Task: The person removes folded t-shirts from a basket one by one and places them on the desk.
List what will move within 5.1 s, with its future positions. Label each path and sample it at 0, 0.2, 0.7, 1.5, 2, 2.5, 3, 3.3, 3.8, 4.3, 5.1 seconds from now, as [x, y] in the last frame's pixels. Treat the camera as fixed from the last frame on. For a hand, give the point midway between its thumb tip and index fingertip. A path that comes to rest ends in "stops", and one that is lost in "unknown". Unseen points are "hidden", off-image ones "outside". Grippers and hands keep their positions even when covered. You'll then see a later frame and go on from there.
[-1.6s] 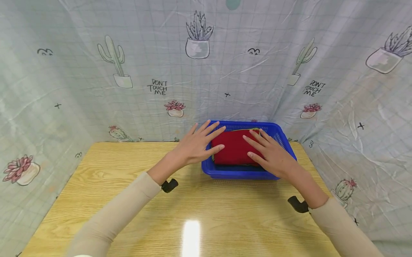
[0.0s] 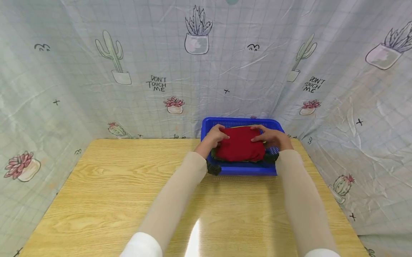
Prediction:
folded red t-shirt: [239, 145] [240, 145] [239, 145] [240, 133] [228, 129] [216, 127] [199, 127] [187, 127] [165, 125] [148, 134] [146, 148]
left hand: [226, 133] [226, 137] [228, 139] [224, 128] [211, 124] [199, 122] [183, 121] [171, 121] [148, 119] [133, 130] [131, 143]
right hand: [250, 134] [249, 136] [246, 135] [251, 127] [240, 122] [230, 121] [214, 120] [202, 121] [178, 119] [162, 130] [161, 145]

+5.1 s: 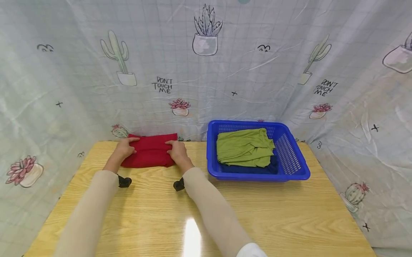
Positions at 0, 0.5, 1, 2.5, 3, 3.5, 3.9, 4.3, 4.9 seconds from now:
folded red t-shirt: [151, 151] [153, 154] [153, 171] stops
folded green t-shirt: [245, 147] [245, 147] [245, 147] [245, 147] [245, 148] [246, 146] [247, 147] [247, 147] [251, 140]
left hand: [134, 145] [137, 142] [155, 133] [230, 123] [237, 132] [232, 137] [236, 141] [233, 140] [234, 132]
right hand: [165, 147] [166, 142] [187, 130] [259, 122] [256, 136] [255, 131] [253, 135] [252, 138] [259, 132]

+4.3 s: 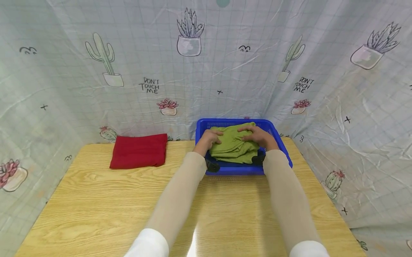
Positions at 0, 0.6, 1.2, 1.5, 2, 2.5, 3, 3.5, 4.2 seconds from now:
folded green t-shirt: [234, 143] [237, 137] [232, 129] [228, 129] [220, 131] [208, 134] [193, 139] [180, 146] [159, 155]
left hand: [221, 137] [221, 129] [215, 121] [211, 120] [201, 123] [189, 126] [174, 132] [160, 139] [143, 148]
right hand: [238, 135] [244, 128] [242, 119] [239, 118] [230, 120] [219, 122] [205, 127] [191, 134] [167, 145]

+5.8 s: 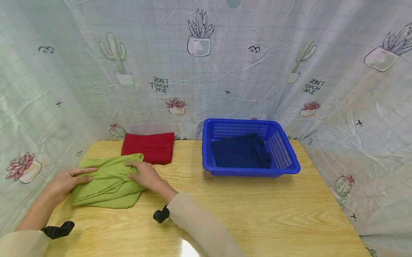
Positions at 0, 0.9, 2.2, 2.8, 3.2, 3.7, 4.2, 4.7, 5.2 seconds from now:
left hand: [96, 175] [96, 176] [166, 156] [194, 146] [208, 134] [223, 120] [231, 122] [228, 143] [228, 144]
right hand: [124, 171] [130, 174] [190, 156] [223, 146] [237, 137] [247, 127] [250, 119] [250, 137] [249, 141]

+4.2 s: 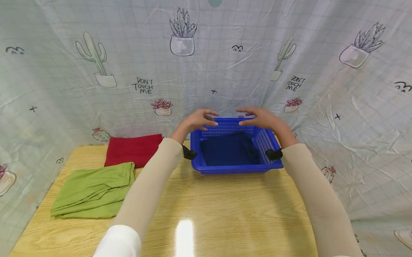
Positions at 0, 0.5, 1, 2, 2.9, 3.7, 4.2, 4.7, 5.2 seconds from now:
folded navy blue t-shirt: [229, 150] [229, 150] [228, 150] [230, 146] [228, 141] [230, 139] [229, 133] [225, 127] [219, 130]
left hand: [218, 121] [216, 142] [216, 142] [219, 137] [216, 132] [216, 127] [212, 122] [207, 120] [199, 121]
right hand: [236, 117] [238, 135] [237, 139] [239, 140] [240, 133] [241, 127] [238, 122] [235, 118] [229, 120]

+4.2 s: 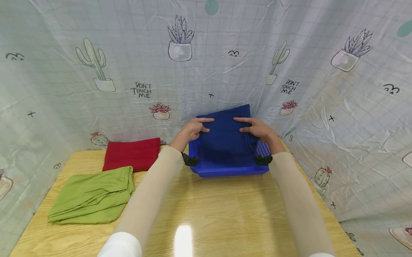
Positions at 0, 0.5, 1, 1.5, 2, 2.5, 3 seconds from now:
folded navy blue t-shirt: [226, 135] [223, 129] [217, 131] [205, 138] [188, 146] [168, 159] [149, 183]
left hand: [210, 125] [205, 123] [197, 124] [185, 131] [168, 139] [146, 154] [129, 176]
right hand: [236, 124] [232, 121] [226, 122] [215, 128] [200, 137] [182, 150] [166, 174]

